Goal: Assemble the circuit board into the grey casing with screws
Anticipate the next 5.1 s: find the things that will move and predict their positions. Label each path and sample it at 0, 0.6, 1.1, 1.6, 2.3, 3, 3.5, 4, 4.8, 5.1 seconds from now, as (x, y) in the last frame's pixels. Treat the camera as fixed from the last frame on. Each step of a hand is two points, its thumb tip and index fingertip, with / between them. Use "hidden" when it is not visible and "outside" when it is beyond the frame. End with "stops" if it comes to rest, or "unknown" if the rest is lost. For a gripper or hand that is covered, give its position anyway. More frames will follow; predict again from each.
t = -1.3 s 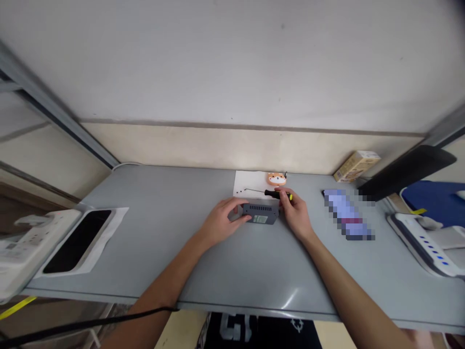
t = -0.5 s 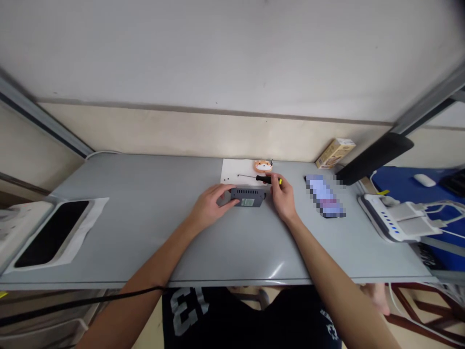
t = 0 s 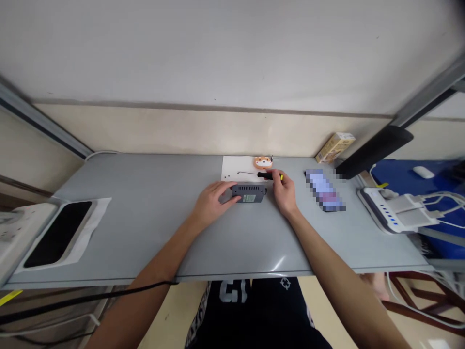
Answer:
black and yellow screwdriver: (264, 174) (268, 179) (266, 183) (265, 175) (280, 175) (281, 181) (283, 180) (256, 178) (269, 173) (273, 175)
grey vented casing cover: (248, 190) (249, 190) (249, 192) (249, 190) (250, 190) (250, 191) (252, 190) (252, 193) (250, 187) (257, 200)
left hand: (238, 196)/(237, 185) (236, 196)/(233, 183) (237, 196)/(238, 193) (236, 194)/(235, 197) (242, 187)/(244, 188) (253, 193)/(254, 190) (253, 193)/(256, 193) (253, 196)/(262, 194) (241, 192)/(240, 186) (247, 193)/(246, 191)
right hand: (277, 170)/(267, 172) (287, 168)/(273, 175) (282, 168)/(272, 177) (273, 172)/(267, 171) (297, 166)/(286, 172) (296, 168)/(291, 176) (298, 166)/(292, 175) (264, 180)/(258, 174) (288, 167)/(272, 170) (292, 166)/(278, 171)

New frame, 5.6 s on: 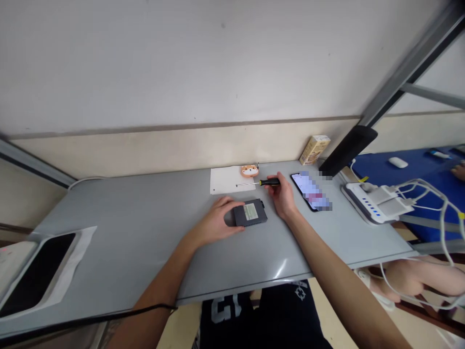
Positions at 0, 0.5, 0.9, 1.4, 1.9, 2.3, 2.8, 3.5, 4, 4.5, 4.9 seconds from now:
black and yellow screwdriver: (262, 182) (260, 188) (256, 191) (256, 192) (256, 192) (255, 187) (239, 187) (247, 184) (277, 186) stops
grey casing base with circuit board: (250, 212) (244, 209) (243, 209) (244, 208) (244, 209) (245, 208) (242, 211) (242, 211) (237, 207) stops
grey vented casing cover: (250, 214) (244, 209) (243, 209) (244, 208) (244, 209) (245, 208) (244, 209) (244, 211) (239, 207) stops
left hand: (243, 230)/(246, 207) (230, 202)/(233, 213) (222, 200)/(227, 198) (229, 210)/(232, 205) (231, 211)/(231, 204) (230, 210)/(233, 211) (247, 220)/(248, 220) (245, 213)/(248, 203) (236, 206)/(242, 200) (240, 209)/(245, 199) (240, 208)/(246, 201)
right hand: (278, 172)/(268, 179) (274, 176)/(268, 183) (269, 178)/(263, 185) (268, 179)/(262, 186) (268, 179)/(261, 186) (269, 177)/(260, 183) (247, 185)/(242, 185) (258, 178)/(251, 181) (290, 177)/(287, 180) (285, 177)/(282, 183) (289, 177)/(284, 183)

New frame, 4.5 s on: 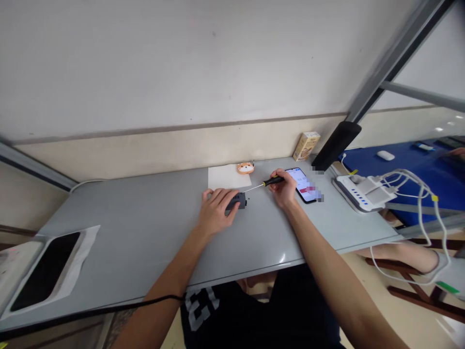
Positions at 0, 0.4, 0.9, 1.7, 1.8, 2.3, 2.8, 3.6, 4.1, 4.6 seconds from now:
black and yellow screwdriver: (267, 182) (270, 181) (273, 183) (276, 182) (275, 182) (280, 179) (272, 182) (268, 185) stops
left hand: (236, 203)/(240, 193) (236, 202)/(242, 195) (221, 201)/(220, 192) (230, 219)/(231, 193) (228, 218)/(232, 194) (229, 211)/(229, 197) (222, 198)/(226, 202) (234, 204)/(244, 194) stops
right hand: (278, 171)/(275, 177) (281, 171)/(277, 176) (281, 172)/(277, 178) (286, 170)/(281, 176) (286, 170)/(281, 176) (293, 167)/(291, 173) (283, 171)/(281, 175) (279, 173)/(277, 178) stops

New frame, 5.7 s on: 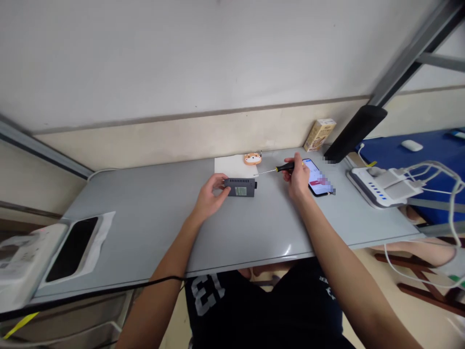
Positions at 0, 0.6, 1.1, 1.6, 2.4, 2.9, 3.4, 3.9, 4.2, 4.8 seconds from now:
black and yellow screwdriver: (278, 169) (269, 190) (264, 189) (258, 191) (263, 182) (269, 179) (272, 179) (271, 180) (266, 182) (269, 188)
grey casing base with circuit board: (240, 190) (240, 188) (242, 190) (241, 190) (240, 190) (238, 190) (239, 190) (230, 200) stops
grey vented casing cover: (240, 183) (240, 189) (242, 191) (241, 191) (240, 191) (238, 191) (239, 191) (230, 200) stops
left hand: (229, 188)/(227, 180) (228, 185)/(229, 181) (229, 186)/(232, 185) (229, 183)/(232, 186) (237, 196)/(237, 196) (224, 171)/(223, 172) (235, 194)/(234, 185) (221, 182)/(228, 181) (230, 188)/(234, 186) (233, 192)/(237, 192)
right hand: (297, 150)/(286, 161) (276, 174)/(271, 187) (272, 173)/(266, 185) (264, 177)/(259, 187) (275, 165)/(267, 178) (282, 162)/(273, 174) (285, 162)/(277, 174) (285, 165)/(278, 176) (277, 168)/(274, 179) (279, 170)/(275, 182)

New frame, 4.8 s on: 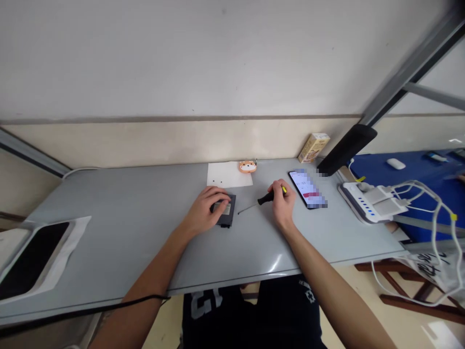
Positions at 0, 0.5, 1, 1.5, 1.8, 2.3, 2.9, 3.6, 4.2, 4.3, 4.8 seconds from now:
black and yellow screwdriver: (263, 200) (258, 203) (262, 201) (265, 196) (266, 194) (268, 191) (278, 191) (284, 187) (277, 200) (273, 202) (270, 207)
grey casing base with circuit board: (224, 210) (224, 210) (226, 210) (224, 210) (221, 208) (221, 208) (235, 210) (237, 212) (236, 207) stops
grey vented casing cover: (224, 211) (224, 211) (226, 211) (224, 211) (221, 209) (221, 209) (235, 211) (238, 212) (237, 207) (238, 206) (241, 206)
left hand: (226, 202)/(231, 203) (231, 212)/(235, 209) (235, 218)/(238, 217) (230, 208)/(231, 210) (216, 180)/(216, 180) (213, 189)/(216, 186) (229, 229)/(232, 201) (226, 205)/(223, 216) (230, 206)/(233, 198) (233, 213)/(236, 196) (237, 224)/(238, 194)
right hand: (274, 182)/(270, 194) (268, 185)/(264, 198) (274, 182)/(269, 195) (279, 180)/(273, 189) (280, 179)/(275, 186) (284, 178)/(278, 185) (296, 179)/(287, 187) (304, 177)/(295, 184) (287, 183)/(283, 197) (283, 186)/(280, 200) (284, 203)/(275, 211)

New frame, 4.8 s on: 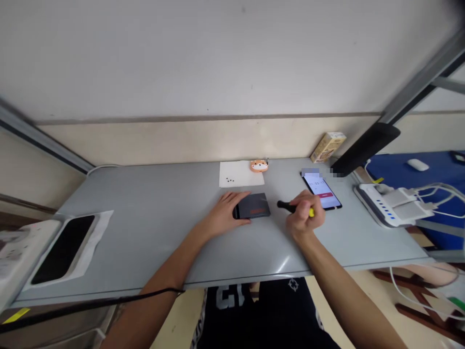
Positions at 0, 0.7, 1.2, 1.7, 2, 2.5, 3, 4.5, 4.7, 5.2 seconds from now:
black and yellow screwdriver: (286, 206) (274, 207) (278, 204) (278, 209) (267, 210) (278, 198) (286, 191) (267, 191) (268, 192) (265, 187)
grey casing base with circuit board: (252, 207) (244, 206) (241, 205) (244, 204) (244, 204) (245, 204) (242, 203) (247, 204) stops
grey vented casing cover: (254, 205) (263, 203) (266, 204) (276, 201) (280, 201) stops
left hand: (250, 222)/(251, 193) (246, 224)/(249, 188) (243, 220)/(248, 192) (242, 219)/(246, 193) (244, 218)/(246, 200) (240, 203)/(240, 204) (248, 176)/(246, 177) (247, 211)/(251, 200) (247, 210)/(250, 202) (247, 210)/(251, 205)
right hand: (301, 203)/(292, 210) (279, 200)/(274, 208) (291, 192)/(283, 201) (295, 196)/(285, 205) (274, 201)/(269, 209) (295, 183)/(285, 193) (305, 180)/(295, 188) (272, 176)/(274, 191) (275, 176)/(275, 191) (266, 174)/(268, 174)

